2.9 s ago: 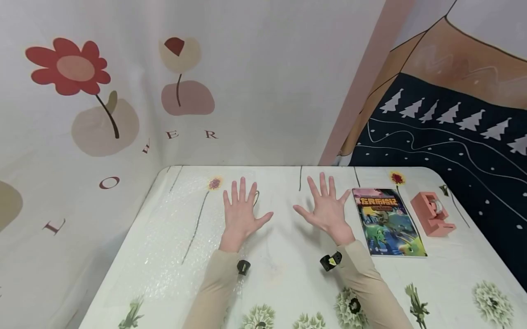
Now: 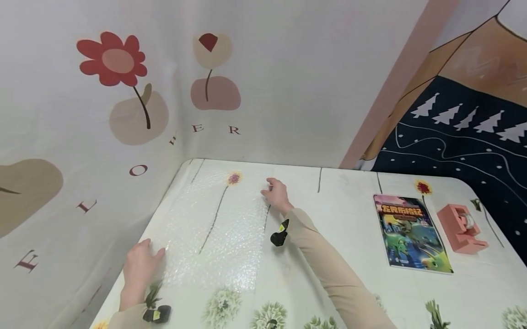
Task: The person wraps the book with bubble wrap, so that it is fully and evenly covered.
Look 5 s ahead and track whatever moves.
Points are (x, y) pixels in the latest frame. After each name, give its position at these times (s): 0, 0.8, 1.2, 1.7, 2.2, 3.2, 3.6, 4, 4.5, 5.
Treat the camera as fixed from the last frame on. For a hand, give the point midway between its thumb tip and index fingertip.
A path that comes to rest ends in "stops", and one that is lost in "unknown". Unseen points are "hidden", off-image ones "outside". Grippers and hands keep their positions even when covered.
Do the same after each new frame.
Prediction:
clear bubble wrap sheet: (217, 223) (217, 223) (217, 223) (217, 223) (217, 224) (219, 226) (226, 228) (236, 227) (248, 226) (262, 227)
left hand: (146, 248) (145, 248) (145, 247) (142, 246) (138, 245) (139, 242) (148, 237) (158, 231) (171, 225) (185, 220)
right hand: (257, 185) (261, 185) (262, 185) (261, 185) (257, 180) (265, 186) (278, 189) (292, 193) (307, 197) (324, 201)

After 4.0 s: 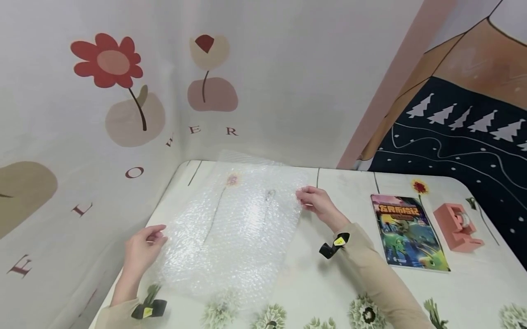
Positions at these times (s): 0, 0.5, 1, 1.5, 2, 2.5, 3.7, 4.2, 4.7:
clear bubble wrap sheet: (234, 228) (245, 228) (258, 228) (273, 228) (285, 228) (297, 232) (312, 241) stops
left hand: (155, 234) (168, 227) (182, 222) (197, 217) (211, 216) (225, 217) (249, 222) stops
right hand: (290, 194) (305, 197) (322, 202) (338, 206) (353, 209) (365, 214) (381, 224) (386, 220) (387, 221)

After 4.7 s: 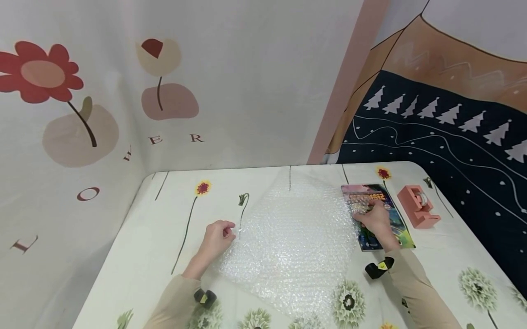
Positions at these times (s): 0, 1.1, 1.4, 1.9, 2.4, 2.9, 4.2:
left hand: (226, 233) (258, 227) (275, 226) (304, 229) (343, 243) (361, 250) (359, 238)
right hand: (357, 210) (372, 210) (378, 212) (389, 217) (397, 220) (401, 224) (405, 231)

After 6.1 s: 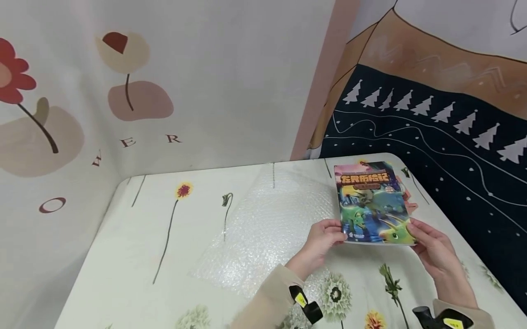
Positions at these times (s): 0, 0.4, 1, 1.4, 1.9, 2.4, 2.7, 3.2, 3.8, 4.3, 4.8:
colorful illustrated book: (371, 202) (356, 199) (324, 197) (306, 200) (293, 210) (289, 217) (287, 221) (286, 222) stops
left hand: (339, 233) (322, 228) (289, 226) (272, 229) (259, 237) (255, 244) (254, 246) (255, 249) (254, 253) (252, 254) (253, 227)

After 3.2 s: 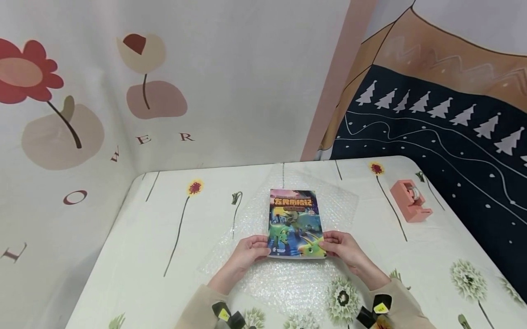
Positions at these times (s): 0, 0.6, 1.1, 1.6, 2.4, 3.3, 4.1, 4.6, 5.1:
left hand: (262, 248) (262, 252) (260, 253) (262, 226) (273, 226) (273, 228) (274, 228) (272, 226) (274, 243)
right hand: (313, 242) (312, 247) (312, 248) (314, 266) (294, 322) (300, 302) (296, 248) (292, 231) (294, 227)

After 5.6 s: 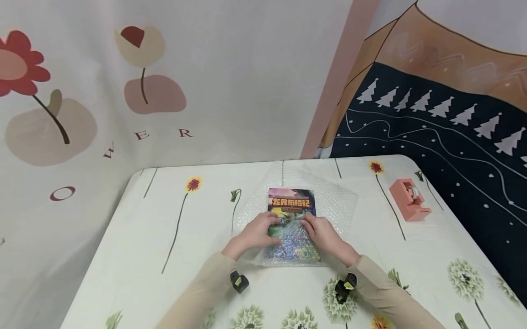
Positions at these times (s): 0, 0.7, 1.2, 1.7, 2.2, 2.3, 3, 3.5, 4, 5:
right hand: (293, 224) (292, 226) (294, 223) (287, 190) (286, 173) (286, 171) (283, 169) (284, 164) (284, 167) (286, 192)

